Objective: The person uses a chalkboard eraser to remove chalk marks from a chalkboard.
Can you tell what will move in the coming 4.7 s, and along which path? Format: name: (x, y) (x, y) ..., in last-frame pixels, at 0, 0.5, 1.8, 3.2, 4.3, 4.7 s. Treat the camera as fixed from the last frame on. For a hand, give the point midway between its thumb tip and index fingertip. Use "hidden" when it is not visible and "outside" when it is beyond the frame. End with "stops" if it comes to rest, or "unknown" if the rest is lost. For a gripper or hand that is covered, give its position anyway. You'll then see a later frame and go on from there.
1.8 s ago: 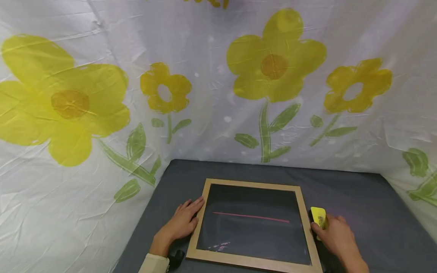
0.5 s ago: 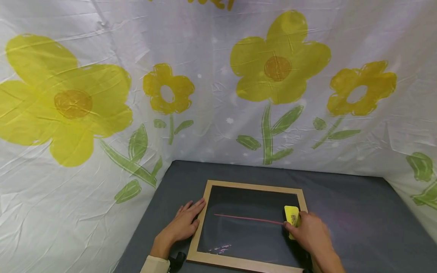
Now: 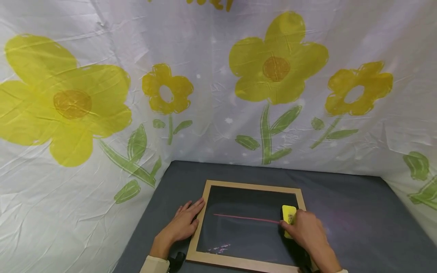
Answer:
yellow chalkboard eraser: (290, 221) (284, 220) (258, 218) (228, 216) (215, 215) (214, 216)
right hand: (284, 224) (276, 223) (251, 217) (220, 215) (208, 214) (208, 214)

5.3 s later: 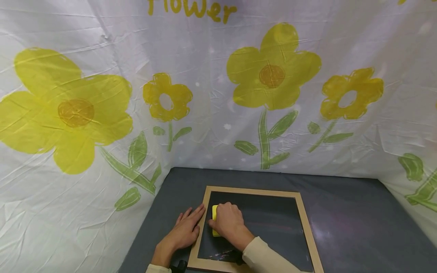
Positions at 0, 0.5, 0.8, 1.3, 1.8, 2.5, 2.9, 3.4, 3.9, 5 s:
yellow chalkboard eraser: (217, 221) (222, 221) (226, 220) (233, 221) (244, 222) (259, 222) (266, 222) (276, 222) (285, 223) (294, 224)
right hand: (211, 218) (216, 217) (220, 217) (228, 218) (238, 219) (253, 219) (260, 220) (270, 220) (279, 221) (287, 221)

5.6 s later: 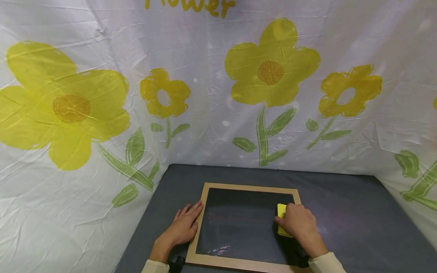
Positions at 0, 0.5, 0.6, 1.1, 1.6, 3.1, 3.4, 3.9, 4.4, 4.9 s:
yellow chalkboard eraser: (284, 219) (272, 219) (269, 219) (260, 219) (251, 220) (227, 219) (224, 219) (218, 219) (214, 219) (214, 219)
right hand: (277, 217) (266, 216) (263, 217) (254, 217) (245, 217) (221, 215) (218, 215) (212, 214) (208, 214) (208, 215)

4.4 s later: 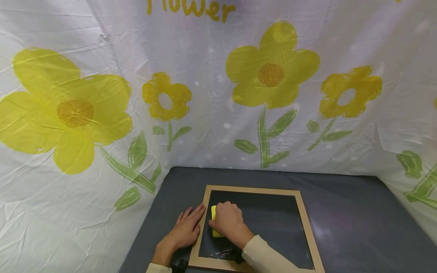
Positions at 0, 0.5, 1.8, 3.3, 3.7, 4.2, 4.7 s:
yellow chalkboard eraser: (216, 221) (216, 221) (226, 221) (246, 220) (251, 221) (260, 221) (268, 222)
right hand: (211, 216) (210, 217) (221, 217) (241, 218) (245, 218) (254, 219) (262, 220)

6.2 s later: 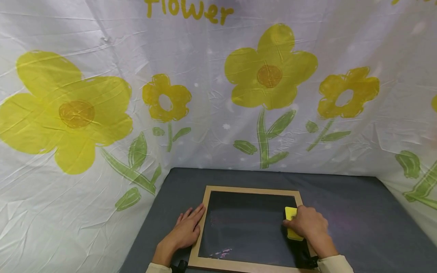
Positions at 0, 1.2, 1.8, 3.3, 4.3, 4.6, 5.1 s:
yellow chalkboard eraser: (293, 223) (293, 223) (285, 223) (259, 223) (246, 222) (243, 223) (238, 222)
right hand: (286, 221) (287, 221) (278, 220) (253, 221) (240, 221) (237, 221) (232, 221)

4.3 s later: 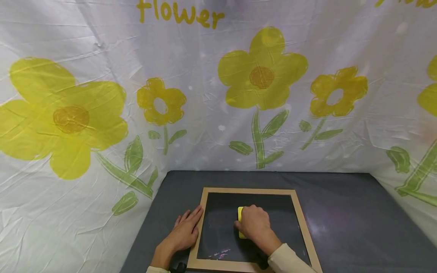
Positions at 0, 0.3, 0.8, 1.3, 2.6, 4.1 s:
yellow chalkboard eraser: (243, 222) (240, 223) (235, 222) (230, 223) (219, 224) (213, 224)
right hand: (237, 221) (234, 221) (229, 221) (224, 221) (213, 222) (207, 223)

